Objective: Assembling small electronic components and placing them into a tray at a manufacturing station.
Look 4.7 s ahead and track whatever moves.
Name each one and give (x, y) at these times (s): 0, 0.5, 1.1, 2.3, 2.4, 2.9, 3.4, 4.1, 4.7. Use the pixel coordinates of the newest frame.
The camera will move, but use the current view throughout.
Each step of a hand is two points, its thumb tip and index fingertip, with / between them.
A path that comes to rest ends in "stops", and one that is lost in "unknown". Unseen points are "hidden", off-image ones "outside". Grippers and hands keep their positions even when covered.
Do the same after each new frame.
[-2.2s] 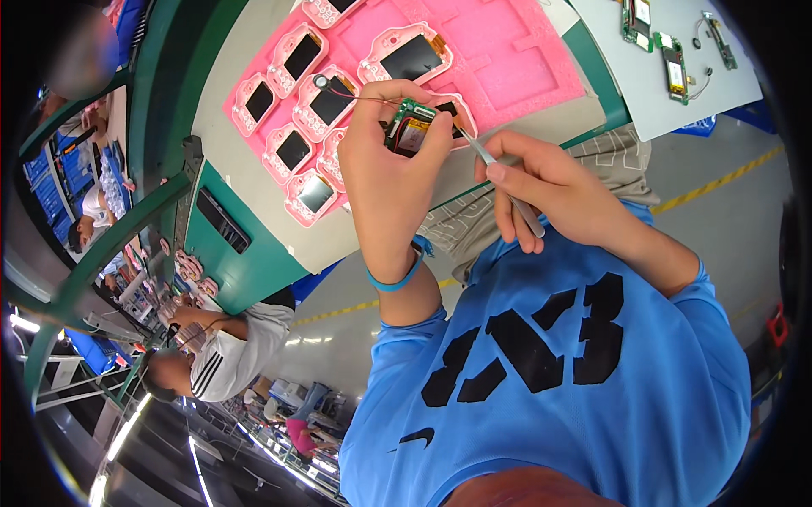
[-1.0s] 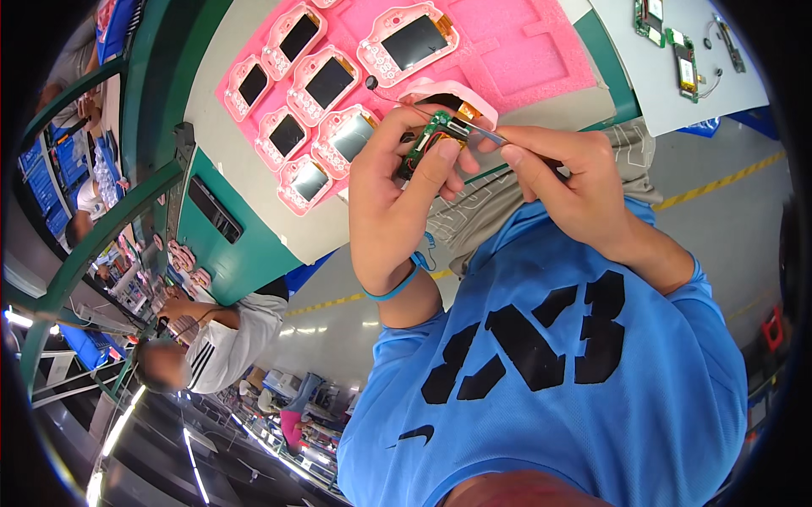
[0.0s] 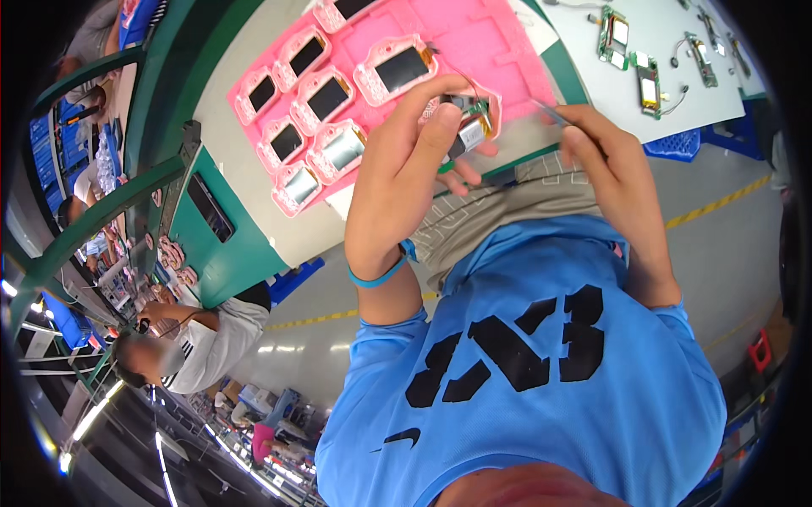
metal tweezers: (554, 117) (489, 118) (517, 117) (523, 93) (523, 87) (540, 96) outside (649, 1) (483, 157)
green circuit board with battery: (467, 128) (466, 116) (509, 120) (519, 94) (514, 91) (350, 71) (243, 7) (243, 7) hidden
pink toy shell with screen: (472, 112) (459, 105) (485, 119) (512, 92) (510, 91) (349, 72) (243, 7) (243, 7) hidden
green circuit board with battery: hidden hidden hidden hidden outside outside outside (619, 42) (462, 205)
left hand: (456, 108)/(467, 89) (426, 151)/(405, 101) (474, 163)/(451, 99) (501, 134)/(463, 87) (506, 143)/(470, 97) (338, 119)/(300, 83) (234, 19)/(225, 8) (586, 147)/(582, 100) (444, 201)/(448, 180)
right hand: (565, 136)/(543, 111) (485, 132)/(471, 96) (529, 137)/(493, 108) (529, 112)/(502, 81) (532, 117)/(506, 85) (532, 96)/(523, 79) (622, 10)/outside (634, 29)/(620, 29) (473, 181)/(473, 180)

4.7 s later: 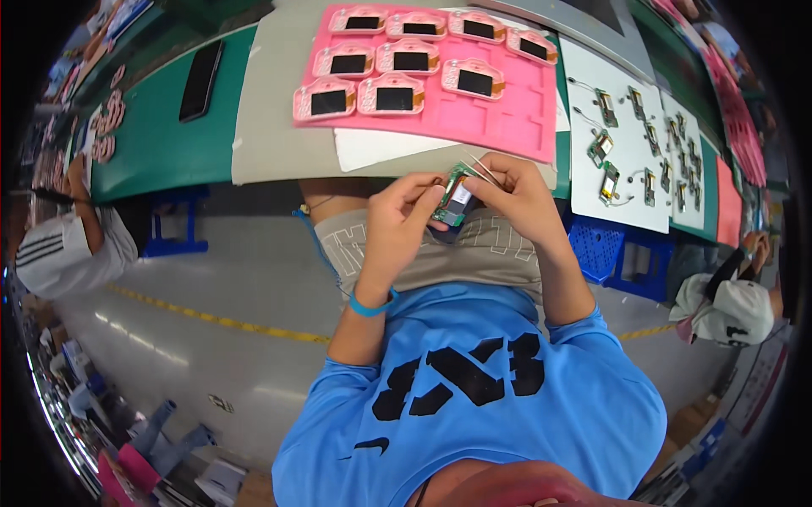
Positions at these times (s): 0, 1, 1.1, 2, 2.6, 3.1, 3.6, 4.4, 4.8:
metal tweezers: (486, 171) (495, 85) (510, 106) (523, 171) (514, 178) (507, 152) (500, 159) (528, 158) (497, 136)
green circuit board with battery: (455, 195) (409, 219) (405, 217) (506, 104) (503, 101) (497, 117) (493, 123) (534, 132) (513, 126)
pink toy shell with screen: (473, 81) (474, 80) (488, 95) (496, 129) (496, 129) (495, 126) (492, 128) (522, 134) (505, 126)
left hand: (438, 188)/(444, 178) (420, 203)/(432, 212) (420, 204)/(430, 214) (511, 122)/(499, 111) (503, 119)/(493, 106) (486, 132)/(486, 130) (482, 137)/(484, 133) (525, 110)/(516, 116) (481, 148)/(489, 100)
right hand: (468, 185)/(465, 187) (489, 103)/(493, 92) (499, 119)/(502, 110) (529, 161)/(515, 173) (511, 152)/(505, 174) (510, 163)/(499, 174) (506, 170)/(499, 162) (524, 161)/(521, 128) (500, 148)/(499, 118)

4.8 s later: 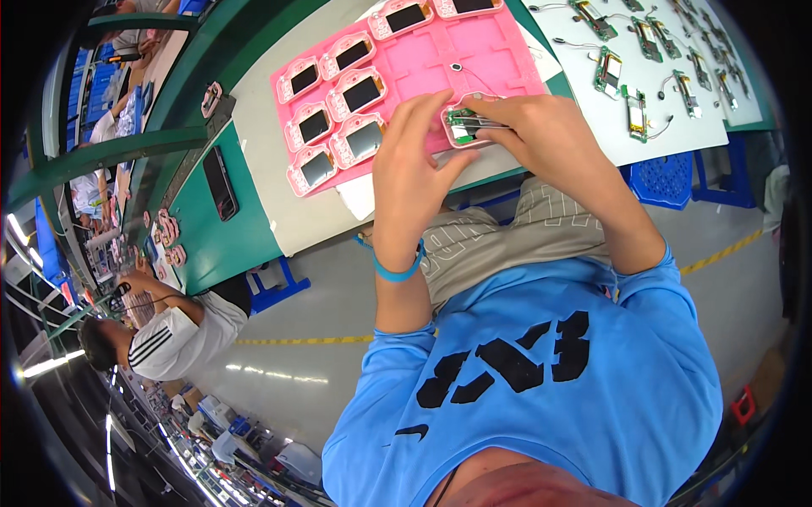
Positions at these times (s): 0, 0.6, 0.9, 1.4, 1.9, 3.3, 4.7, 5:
metal tweezers: (482, 123) (482, 126) (548, 101) (517, 128) (481, 20) (619, 179) (586, 144) (564, 161)
green circuit board with battery: (472, 124) (464, 132) (467, 125) outside (292, 19) (292, 19) hidden hidden
pink toy shell with screen: (472, 120) (468, 128) (468, 123) outside (287, 32) stops
green circuit board with battery: (636, 115) (636, 115) (636, 115) (636, 115) (636, 115) (603, 183) (512, 89) (498, 100)
pink toy shell with screen: (469, 4) (469, 4) (469, 4) (469, 4) (474, 15) (519, 118) stops
left hand: (470, 147)/(449, 96) (479, 156)/(449, 108) (472, 156)/(435, 110) (292, 26)/(285, 14) (370, 56)/(365, 33) (599, 185)/(606, 172) (526, 95)/(508, 90) (520, 105)/(504, 94)
right hand: (492, 134)/(475, 103) (488, 133)/(473, 109) (516, 122)/(503, 85) (527, 137)/(518, 121) (512, 39)/(508, 30) (615, 200)/(594, 169) (590, 143)/(566, 146) (559, 140)/(547, 164)

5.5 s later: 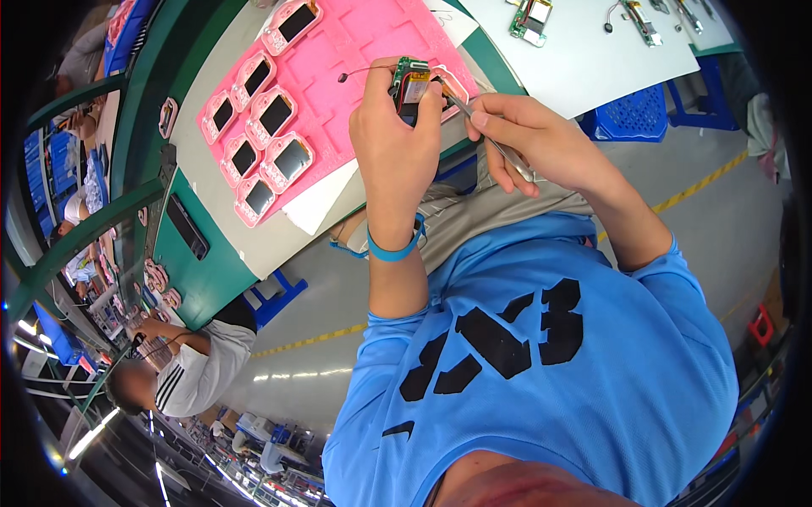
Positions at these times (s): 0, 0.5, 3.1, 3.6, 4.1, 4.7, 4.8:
metal tweezers: (491, 138) (472, 121) (471, 122) (469, 126) (470, 126) (528, 62) (543, 75)
green circuit board with battery: (411, 87) (399, 97) (414, 126) (415, 126) (416, 127) (425, 84) (434, 86)
pink toy shell with screen: (444, 94) (444, 94) (440, 103) (441, 105) (441, 104) (445, 71) (451, 74)
left hand: (435, 89)/(416, 71) (424, 94)/(406, 76) (437, 117)/(434, 110) (437, 118)/(434, 109) (439, 120)/(436, 114) (420, 41)/(441, 57) (418, 36)/(444, 56)
right hand: (474, 112)/(478, 144) (470, 125)/(470, 147) (487, 139)/(471, 119) (486, 140)/(472, 122) (486, 147)/(473, 131) (518, 100)/(495, 62) (505, 102)/(480, 65)

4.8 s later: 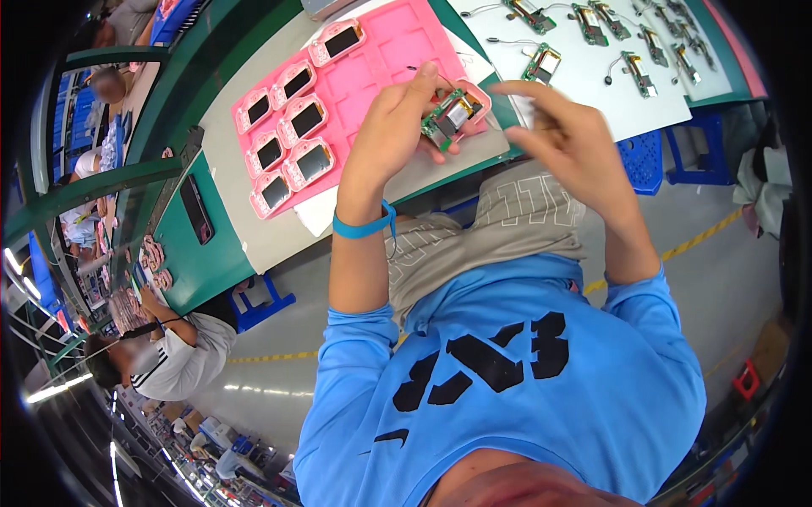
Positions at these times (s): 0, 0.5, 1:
metal tweezers: (543, 117) (471, 108) (469, 98)
left hand: (443, 70)/(462, 92) (444, 129)/(419, 97) (463, 140)/(429, 99)
right hand: (508, 137)/(491, 103) (479, 115)/(453, 92) (477, 121)/(455, 88)

